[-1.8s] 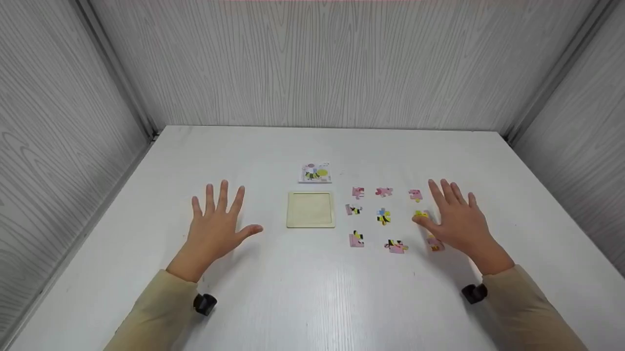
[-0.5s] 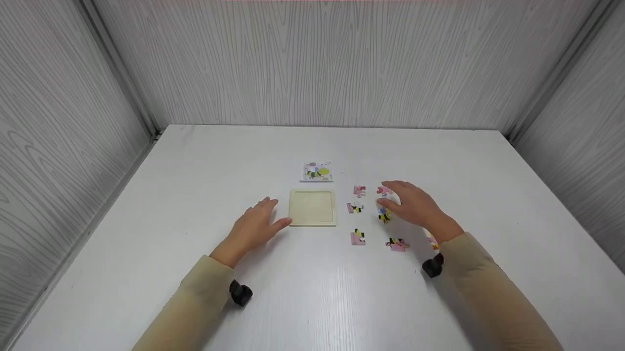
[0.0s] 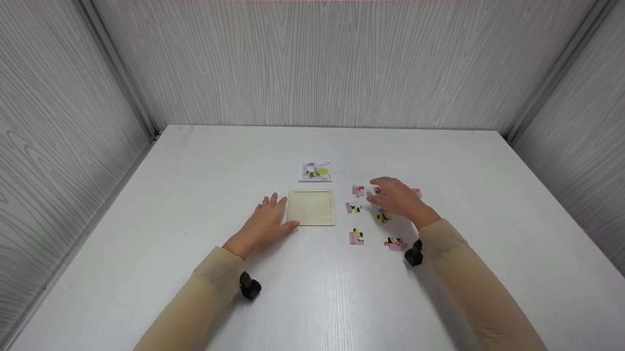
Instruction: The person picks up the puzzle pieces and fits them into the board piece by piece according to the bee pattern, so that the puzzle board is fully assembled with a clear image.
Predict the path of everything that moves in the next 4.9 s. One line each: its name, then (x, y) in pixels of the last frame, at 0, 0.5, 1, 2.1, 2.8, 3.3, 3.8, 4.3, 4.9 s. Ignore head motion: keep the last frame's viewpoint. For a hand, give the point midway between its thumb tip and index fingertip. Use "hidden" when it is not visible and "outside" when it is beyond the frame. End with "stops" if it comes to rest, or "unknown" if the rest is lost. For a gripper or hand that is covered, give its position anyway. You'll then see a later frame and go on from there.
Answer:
pink corner puzzle piece with red patch: (358, 191) (358, 191) (358, 191) (348, 190) (328, 192) (313, 194) (302, 197) stops
right hand: (364, 186) (360, 185) (358, 188) (349, 185) (327, 189) (313, 191) (303, 194) stops

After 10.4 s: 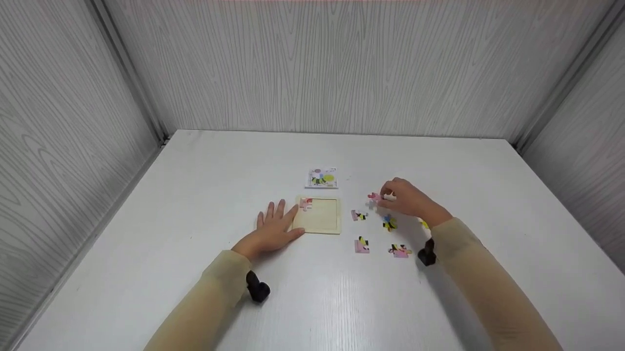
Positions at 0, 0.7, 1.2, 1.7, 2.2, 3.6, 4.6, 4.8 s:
pink edge puzzle piece with side tabs: (375, 198) (356, 197) (341, 197) (328, 199) (317, 202) stops
right hand: (375, 196) (356, 196) (341, 197) (328, 198) (320, 200) (316, 200) stops

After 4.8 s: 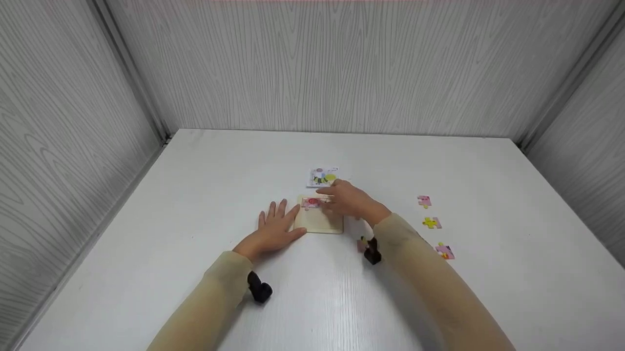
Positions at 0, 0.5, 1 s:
right hand: (315, 197) (325, 190) (339, 188)

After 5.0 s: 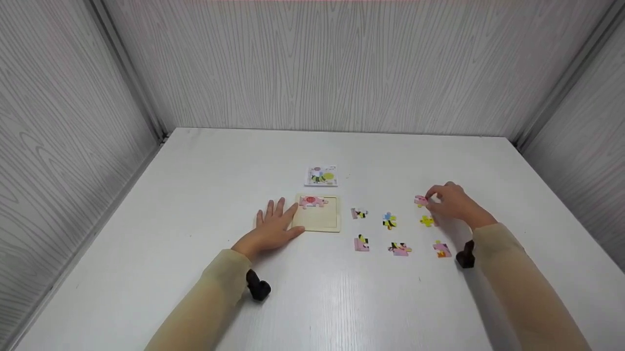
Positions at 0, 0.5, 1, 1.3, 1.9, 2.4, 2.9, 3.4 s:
pink corner puzzle piece with yellow tab: (421, 200) (420, 200) (419, 200) (418, 200) (402, 200) (386, 199) (369, 199) (355, 198)
right hand: (422, 198) (418, 198) (417, 198) (415, 197) (400, 196) (384, 196) (366, 196) (353, 195)

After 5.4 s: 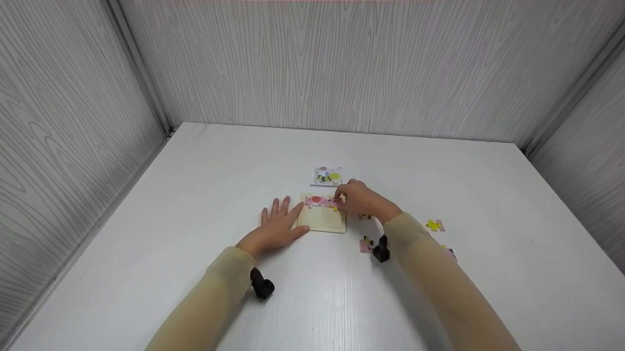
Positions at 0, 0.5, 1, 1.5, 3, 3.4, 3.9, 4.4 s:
right hand: (331, 199) (328, 200) (329, 200) (328, 199) (357, 200) (365, 206) (364, 212) (363, 213)

